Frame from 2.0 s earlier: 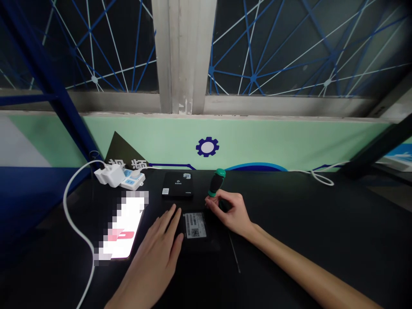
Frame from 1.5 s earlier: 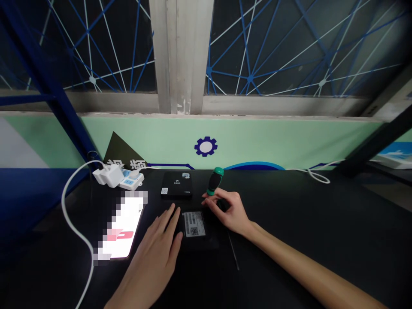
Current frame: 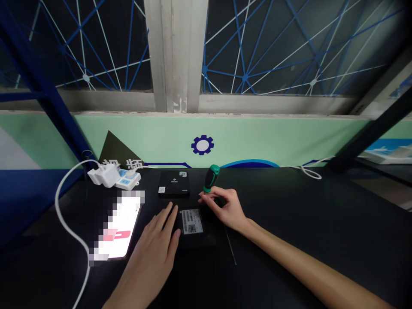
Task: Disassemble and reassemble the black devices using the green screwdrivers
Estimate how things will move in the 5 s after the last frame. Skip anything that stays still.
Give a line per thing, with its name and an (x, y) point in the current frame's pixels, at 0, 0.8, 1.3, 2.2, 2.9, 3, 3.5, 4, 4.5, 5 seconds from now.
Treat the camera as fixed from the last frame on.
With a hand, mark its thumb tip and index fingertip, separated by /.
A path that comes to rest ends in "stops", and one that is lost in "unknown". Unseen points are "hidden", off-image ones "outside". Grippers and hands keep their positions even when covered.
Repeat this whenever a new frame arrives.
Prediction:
green and black screwdriver: (208, 187) (206, 186) (206, 187) (214, 184) (213, 184) (213, 184) (212, 193) stops
left hand: (178, 230)/(177, 206) (178, 231)/(178, 207) (177, 232)/(181, 208) (178, 227)/(184, 212) (176, 224)/(181, 214) (177, 225)/(183, 218) (176, 224)/(179, 213) (182, 232)/(180, 208) stops
right hand: (202, 196)/(202, 202) (202, 196)/(201, 200) (202, 196)/(203, 198) (208, 191)/(211, 198) (207, 192)/(210, 199) (207, 192)/(211, 199) (206, 201)/(214, 209) (205, 204)/(210, 210) (203, 203)/(209, 208) (202, 202)/(208, 206)

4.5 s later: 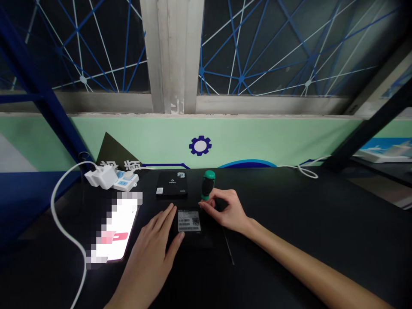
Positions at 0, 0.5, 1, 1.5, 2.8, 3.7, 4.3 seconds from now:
right hand: (201, 203)/(207, 208) (199, 202)/(205, 206) (206, 203)/(202, 196) (204, 198)/(203, 194) (206, 195)/(204, 192) (202, 200)/(204, 191) (200, 200)/(203, 193)

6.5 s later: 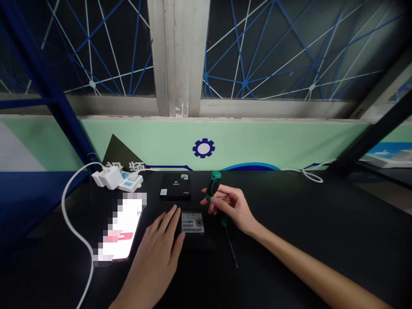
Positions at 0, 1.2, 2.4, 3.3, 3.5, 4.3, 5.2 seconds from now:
right hand: (211, 198)/(207, 197) (207, 200)/(207, 198) (203, 203)/(209, 197) (208, 202)/(207, 198) (202, 207)/(209, 197) (205, 203)/(207, 195) (211, 200)/(205, 196)

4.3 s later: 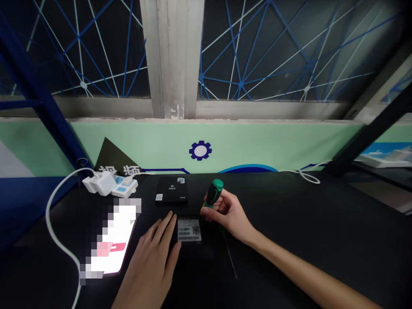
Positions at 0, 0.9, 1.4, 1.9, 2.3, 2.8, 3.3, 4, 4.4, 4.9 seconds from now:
green and black screwdriver: (209, 203) (209, 201) (214, 197) (225, 198) (220, 208) (217, 223) (222, 233) (231, 241) (234, 240) (245, 272)
green and black screwdriver: (223, 233) (223, 233) (223, 233) (223, 233) (223, 233) (223, 233) (229, 240) (238, 237) (244, 237) (255, 264)
right hand: (201, 210)/(204, 202) (208, 207)/(202, 202) (208, 203)/(207, 198) (217, 182)/(219, 192) (206, 194)/(210, 185) (205, 204)/(203, 195) (206, 207)/(205, 203) (214, 213)/(217, 214) (221, 213)/(222, 214) (207, 208)/(212, 206)

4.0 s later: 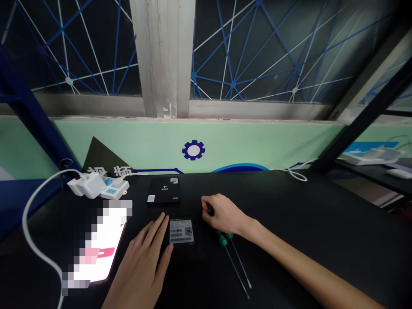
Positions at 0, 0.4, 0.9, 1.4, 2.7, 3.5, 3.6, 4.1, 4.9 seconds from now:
black box device with barcode label: (184, 238) (184, 238) (184, 238) (184, 236) (180, 230) (177, 235) (178, 234) (184, 232) (188, 230)
green and black screwdriver: (223, 240) (225, 240) (236, 271) stops
green and black screwdriver: (230, 236) (235, 236) (245, 273) stops
left hand: (168, 246)/(169, 216) (169, 245)/(169, 217) (167, 246)/(169, 218) (168, 245)/(165, 219) (158, 229)/(163, 226) (161, 235)/(159, 220) (160, 233)/(160, 221) (159, 233)/(163, 225) (161, 234)/(166, 225)
right hand: (207, 213)/(210, 213) (213, 213)/(215, 213) (200, 208)/(205, 206) (193, 256)/(190, 215) (196, 258)/(192, 239) (208, 254)/(179, 227) (208, 252)/(179, 224) (201, 260)/(179, 223) (191, 256)/(180, 221)

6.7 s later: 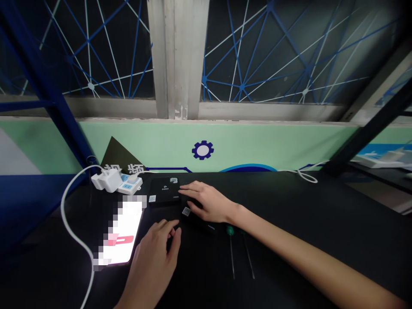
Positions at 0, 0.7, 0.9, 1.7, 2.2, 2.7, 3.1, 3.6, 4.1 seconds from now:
black box device with barcode label: (200, 216) (200, 193) (198, 190) (201, 185) stops
black box device with logo: (165, 191) (165, 191) (165, 191) (165, 196) (172, 217) (179, 218) (184, 218) (189, 220) (190, 216)
left hand: (177, 227)/(180, 224) (177, 227)/(179, 222) (178, 226)/(179, 221) (175, 223)/(180, 223) (169, 224)/(166, 209) (172, 226)/(168, 209) (174, 229)/(176, 214) (178, 227)/(173, 210) (178, 221)/(172, 201)
right hand: (189, 203)/(179, 193) (203, 206)/(194, 192) (205, 203)/(193, 188) (193, 205)/(174, 197) (208, 212)/(193, 208) (212, 205)/(198, 194) (211, 204)/(201, 202) (201, 235)/(195, 201) (203, 221)/(198, 192)

